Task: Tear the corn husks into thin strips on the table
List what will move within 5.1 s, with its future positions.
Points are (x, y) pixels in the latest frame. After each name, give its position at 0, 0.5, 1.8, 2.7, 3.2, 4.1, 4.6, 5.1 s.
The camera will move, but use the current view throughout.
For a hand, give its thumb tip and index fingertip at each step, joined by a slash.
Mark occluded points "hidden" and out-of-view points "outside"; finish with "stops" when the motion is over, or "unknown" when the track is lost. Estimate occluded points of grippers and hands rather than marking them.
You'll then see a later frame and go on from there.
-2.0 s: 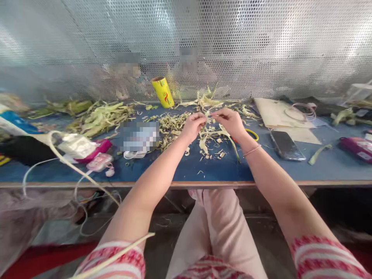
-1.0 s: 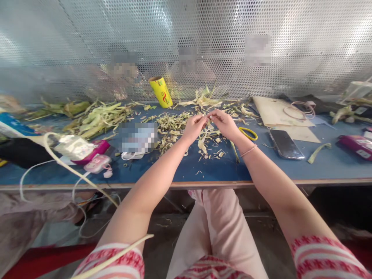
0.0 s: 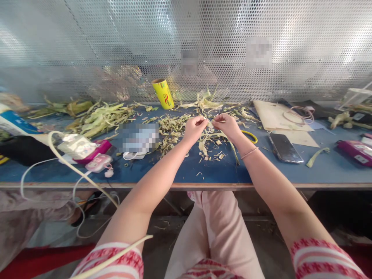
left hand: (208, 119)/(206, 126) (212, 122)/(208, 129) (207, 122)/(208, 126) (212, 122)/(209, 120) (211, 119)/(206, 121) (217, 122)/(210, 126) (211, 116)/(206, 124) (208, 112)/(203, 124)

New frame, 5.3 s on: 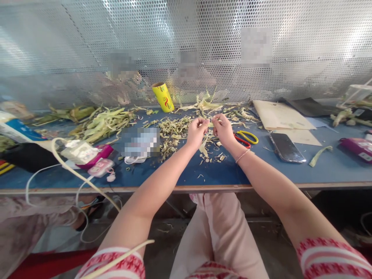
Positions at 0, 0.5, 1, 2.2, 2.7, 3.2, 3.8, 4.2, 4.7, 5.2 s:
left hand: (211, 117)/(205, 125) (207, 114)/(202, 124) (205, 113)/(200, 122) (216, 127)/(207, 123) (219, 128)/(209, 124) (209, 116)/(206, 124) (205, 116)/(201, 123) (209, 117)/(205, 123) (196, 110)/(197, 120) (202, 113)/(199, 120)

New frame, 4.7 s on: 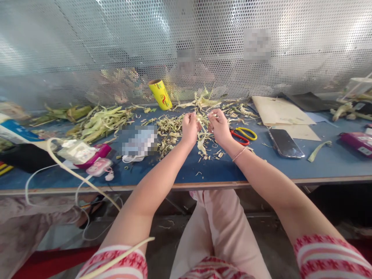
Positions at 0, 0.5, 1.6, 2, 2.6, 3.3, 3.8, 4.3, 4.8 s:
left hand: (194, 107)/(194, 117) (200, 110)/(197, 117) (207, 113)/(202, 121) (200, 109)/(196, 119) (206, 112)/(201, 121) (204, 110)/(202, 122) (209, 116)/(203, 124) (205, 115)/(201, 123) (203, 113)/(200, 121)
right hand: (206, 111)/(211, 116) (204, 113)/(208, 123) (206, 113)/(213, 120) (203, 114)/(210, 120) (207, 112)/(215, 119) (207, 113)/(214, 119) (205, 116)/(213, 121) (206, 116)/(211, 119) (204, 116)/(209, 121)

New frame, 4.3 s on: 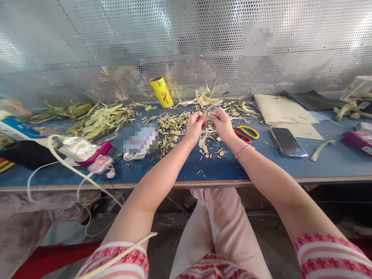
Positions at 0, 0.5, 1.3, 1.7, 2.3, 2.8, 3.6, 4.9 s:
left hand: (207, 113)/(203, 120) (205, 111)/(202, 119) (207, 114)/(209, 116) (211, 119)/(209, 117) (206, 114)/(206, 114) (206, 113)/(205, 110) (207, 113)/(207, 117) (206, 116)/(205, 116)
right hand: (208, 114)/(213, 117) (205, 114)/(211, 118) (209, 114)/(216, 118) (209, 113)/(214, 117) (210, 115)/(215, 116) (208, 116)/(214, 116) (206, 116)/(210, 118) (208, 120)/(202, 121)

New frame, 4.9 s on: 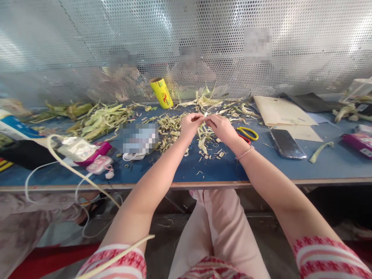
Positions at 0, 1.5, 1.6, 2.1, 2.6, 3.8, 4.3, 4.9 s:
left hand: (205, 118)/(205, 117) (206, 120)/(206, 122) (206, 120)/(206, 122) (207, 124)/(207, 125) (210, 120)/(207, 126) (207, 118)/(206, 120) (208, 115)/(205, 119) (211, 119)/(210, 121)
right hand: (208, 122)/(202, 122) (210, 117)/(213, 120) (208, 119)/(212, 120) (211, 121)/(211, 119) (214, 122)/(210, 117) (206, 117)/(210, 120) (208, 117)/(213, 119) (211, 115)/(214, 117)

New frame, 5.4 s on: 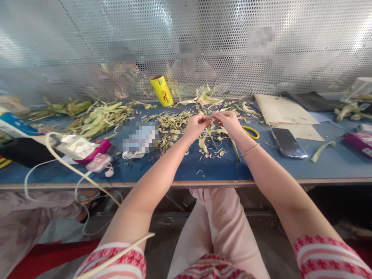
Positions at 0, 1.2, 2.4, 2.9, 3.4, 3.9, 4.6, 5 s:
left hand: (213, 120)/(211, 122) (212, 123)/(208, 117) (210, 117)/(206, 113) (211, 116)/(205, 113) (208, 116)/(208, 113) (208, 117)/(208, 116) stops
right hand: (211, 112)/(212, 119) (210, 116)/(213, 115) (210, 115)/(213, 114) (208, 115)/(211, 115) (209, 113)/(214, 113) (208, 115)/(213, 114) (211, 112)/(215, 111) (212, 113)/(214, 111)

